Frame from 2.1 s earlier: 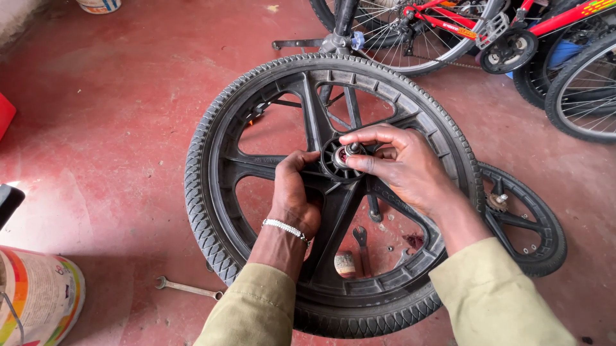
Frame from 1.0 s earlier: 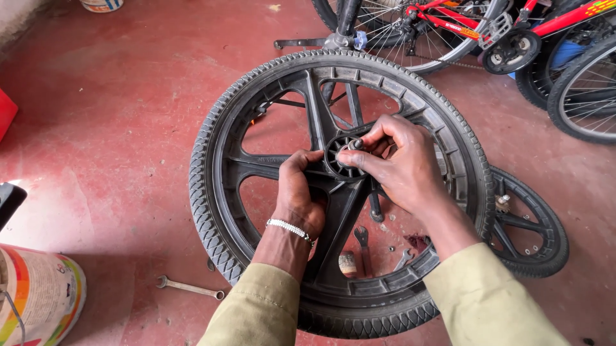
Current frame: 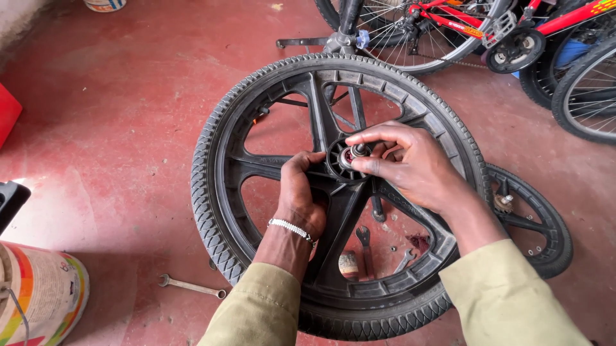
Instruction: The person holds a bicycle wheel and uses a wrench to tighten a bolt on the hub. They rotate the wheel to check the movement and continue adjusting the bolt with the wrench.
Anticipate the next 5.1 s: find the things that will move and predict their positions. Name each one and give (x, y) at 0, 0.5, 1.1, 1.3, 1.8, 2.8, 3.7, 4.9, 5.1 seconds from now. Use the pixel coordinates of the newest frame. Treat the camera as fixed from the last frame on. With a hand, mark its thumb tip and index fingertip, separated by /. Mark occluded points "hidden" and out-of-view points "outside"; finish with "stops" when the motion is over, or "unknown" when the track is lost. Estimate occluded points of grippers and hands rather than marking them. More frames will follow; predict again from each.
right hand: (349, 171)/(353, 143) (349, 163)/(357, 142) (342, 167)/(354, 133) (351, 163)/(357, 142) (344, 164)/(365, 151) (352, 170)/(355, 145) (351, 168)/(362, 149) (349, 161)/(368, 149) (356, 168)/(362, 146)

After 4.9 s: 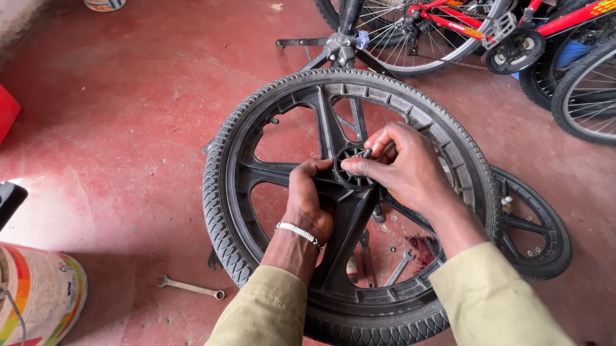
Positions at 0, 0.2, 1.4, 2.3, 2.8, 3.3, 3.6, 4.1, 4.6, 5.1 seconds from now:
right hand: (352, 166)/(371, 154) (359, 173)/(364, 151) (354, 177)/(361, 151) (353, 167)/(361, 152) (353, 165)/(366, 152) (350, 169)/(361, 146) (351, 165)/(366, 151) (350, 172)/(366, 148) (356, 172)/(363, 146) (353, 170)/(367, 155)

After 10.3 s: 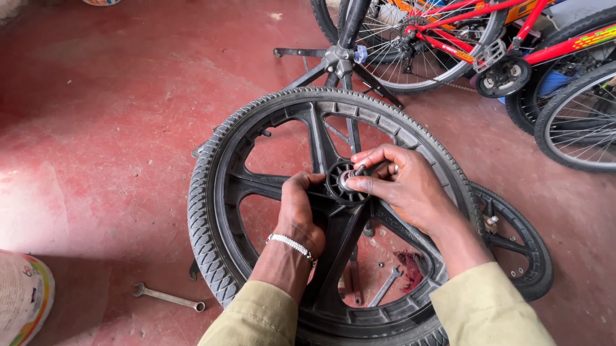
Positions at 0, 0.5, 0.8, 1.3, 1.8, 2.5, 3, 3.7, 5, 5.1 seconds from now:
black five-spoke bicycle wheel: (342, 201) (341, 201) (338, 201) (341, 199) (337, 188) (348, 213) (344, 212) (341, 212) (333, 211) (335, 211)
silver axle cone nut: (350, 178) (350, 178) (348, 177) (351, 176) (345, 174) (361, 208) (354, 210) (349, 203) (340, 200) (342, 198)
left hand: (322, 176)/(325, 180) (322, 177)/(327, 181) (321, 177)/(326, 181) (320, 175)/(327, 179) (309, 176)/(319, 176) (314, 190)/(321, 197) (307, 195)/(320, 200) (303, 190)/(317, 195) (299, 189)/(306, 193) (302, 189)/(307, 196)
right hand: (347, 186)/(356, 170) (344, 186)/(358, 172) (344, 188)/(354, 172) (349, 191)/(352, 167) (338, 188)/(342, 162) (352, 225)/(361, 193) (346, 227)/(363, 211) (343, 219)/(358, 205) (342, 209)/(344, 192) (337, 208)/(350, 195)

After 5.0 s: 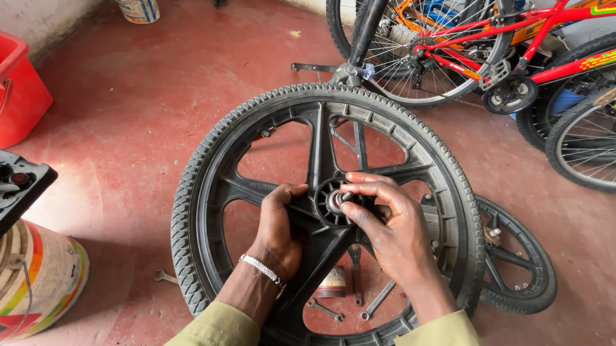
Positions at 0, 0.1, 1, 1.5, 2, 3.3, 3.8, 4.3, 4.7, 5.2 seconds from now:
right hand: (341, 209)/(344, 192) (336, 207)/(349, 195) (338, 211)/(358, 204) (326, 206)/(346, 184) (334, 207)/(342, 186) (336, 209)/(346, 193) (335, 211)/(345, 194) (337, 211)/(347, 195) (336, 211)/(347, 192) (340, 206)/(345, 193)

